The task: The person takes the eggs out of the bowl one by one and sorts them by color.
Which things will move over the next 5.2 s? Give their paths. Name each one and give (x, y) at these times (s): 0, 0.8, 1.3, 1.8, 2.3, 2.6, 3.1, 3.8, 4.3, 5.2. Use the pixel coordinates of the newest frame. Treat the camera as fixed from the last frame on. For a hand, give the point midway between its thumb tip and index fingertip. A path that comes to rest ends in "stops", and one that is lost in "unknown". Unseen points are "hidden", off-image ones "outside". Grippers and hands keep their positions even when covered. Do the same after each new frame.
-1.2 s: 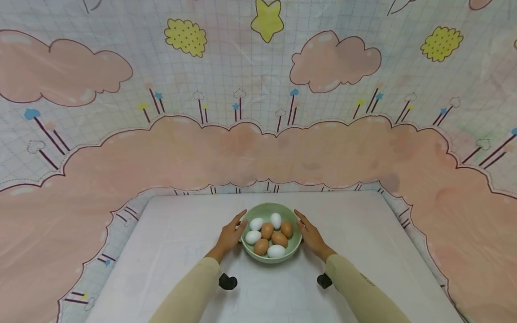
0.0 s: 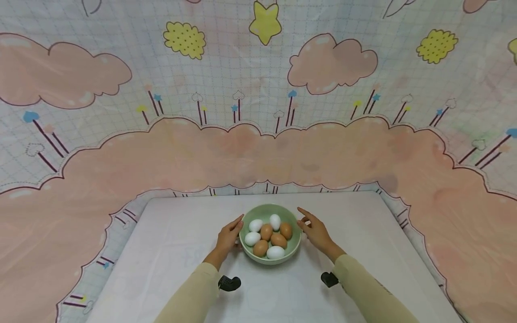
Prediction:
brown egg: (279, 240) (279, 240) (279, 240) (278, 239) (277, 239) (277, 237) (278, 231) (296, 215) (317, 216) (321, 222)
right hand: (291, 214) (270, 227) (269, 233) (269, 236) (269, 234) (269, 232) (271, 226) (290, 210) (311, 212) (315, 218)

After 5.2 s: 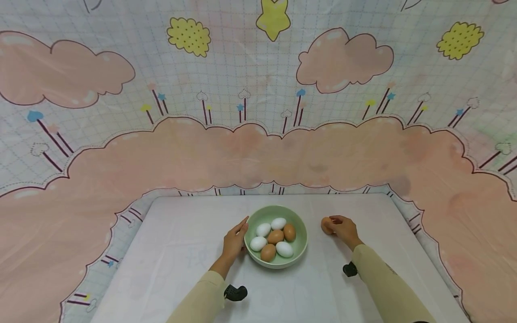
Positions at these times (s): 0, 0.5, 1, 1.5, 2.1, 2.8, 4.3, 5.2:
brown egg: (289, 232) (289, 232) (289, 232) (289, 232) (287, 232) (285, 231) (307, 224) (344, 219)
right hand: (323, 221) (323, 220) (325, 215) (293, 216) (279, 228) (280, 227) (304, 223) (342, 219)

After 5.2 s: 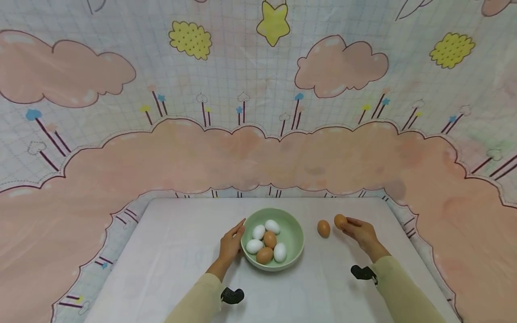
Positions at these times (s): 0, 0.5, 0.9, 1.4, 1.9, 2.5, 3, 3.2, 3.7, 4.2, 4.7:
right hand: (338, 222) (336, 228) (335, 228) (337, 228) (334, 217) (289, 222) (270, 228) (270, 230) (265, 235) stops

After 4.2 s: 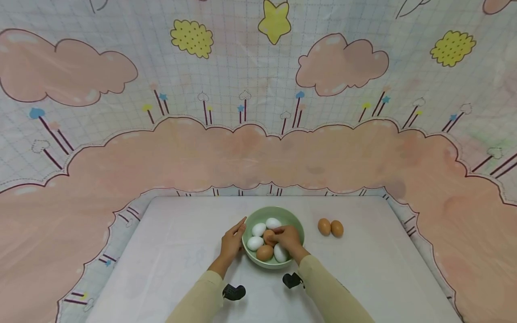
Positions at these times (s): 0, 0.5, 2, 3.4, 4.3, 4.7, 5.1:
brown egg: (270, 237) (271, 237) (324, 217) (349, 229) stops
right hand: (265, 234) (265, 233) (320, 213) (346, 224) (325, 202) (279, 220) (260, 244)

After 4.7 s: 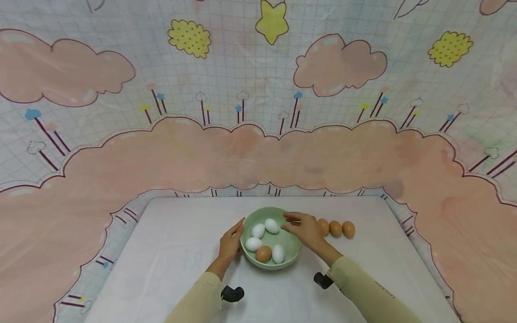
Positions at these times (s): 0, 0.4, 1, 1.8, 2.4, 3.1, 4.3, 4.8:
brown egg: (263, 254) (263, 254) (262, 254) (261, 254) (262, 251) (271, 240) (301, 227) (336, 219)
right hand: (277, 220) (258, 245) (255, 252) (255, 253) (256, 249) (268, 238) (297, 226) (330, 218)

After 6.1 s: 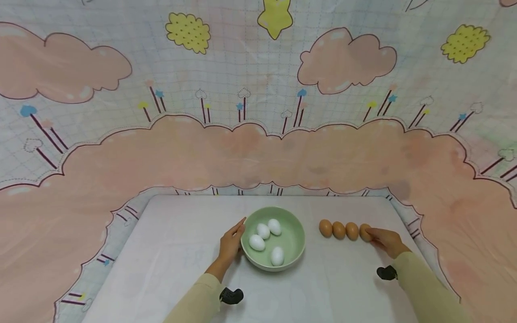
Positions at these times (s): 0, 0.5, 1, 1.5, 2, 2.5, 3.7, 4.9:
white egg: (275, 227) (275, 227) (275, 227) (275, 227) (274, 227) (274, 227) (293, 228) (327, 247)
right hand: (363, 231) (366, 206) (292, 199) (269, 221) (269, 223) (269, 223) (287, 226) (323, 244)

